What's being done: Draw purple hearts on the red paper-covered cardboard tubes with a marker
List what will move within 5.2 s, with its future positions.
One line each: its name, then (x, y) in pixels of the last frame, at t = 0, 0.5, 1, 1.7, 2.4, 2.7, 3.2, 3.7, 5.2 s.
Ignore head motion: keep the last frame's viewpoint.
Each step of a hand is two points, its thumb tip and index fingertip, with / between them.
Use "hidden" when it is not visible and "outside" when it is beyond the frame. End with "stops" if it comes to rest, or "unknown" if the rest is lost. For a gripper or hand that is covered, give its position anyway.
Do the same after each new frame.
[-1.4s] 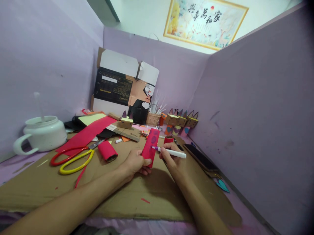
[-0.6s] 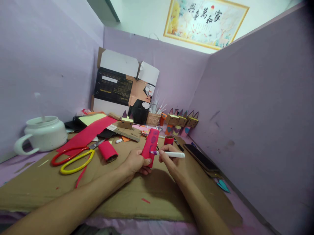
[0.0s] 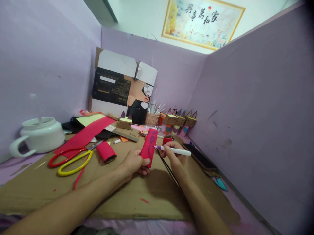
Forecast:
white marker with purple tip: (173, 151) (170, 151) (168, 152) (170, 153) (170, 151) (168, 153) (167, 154) (172, 151) (169, 152)
right hand: (164, 146)/(163, 150) (163, 147)/(161, 150) (160, 149)/(160, 152) (162, 149)/(162, 152) (162, 147)/(161, 151) (160, 149)/(160, 153) (160, 151)/(159, 155) (164, 147)/(162, 151) (162, 148)/(161, 152)

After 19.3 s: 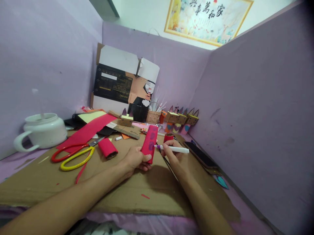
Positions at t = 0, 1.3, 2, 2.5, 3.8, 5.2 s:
long red paper-covered cardboard tube: (150, 144) (151, 144) (150, 145) (151, 142) (151, 153) (148, 153)
white marker with purple tip: (172, 149) (172, 150) (179, 147) (183, 146) (183, 139) (171, 152)
left hand: (151, 156)/(151, 154) (155, 157)/(152, 154) (154, 157)/(151, 154) (153, 157)/(150, 154) (158, 160)/(154, 157) (152, 158)/(153, 156)

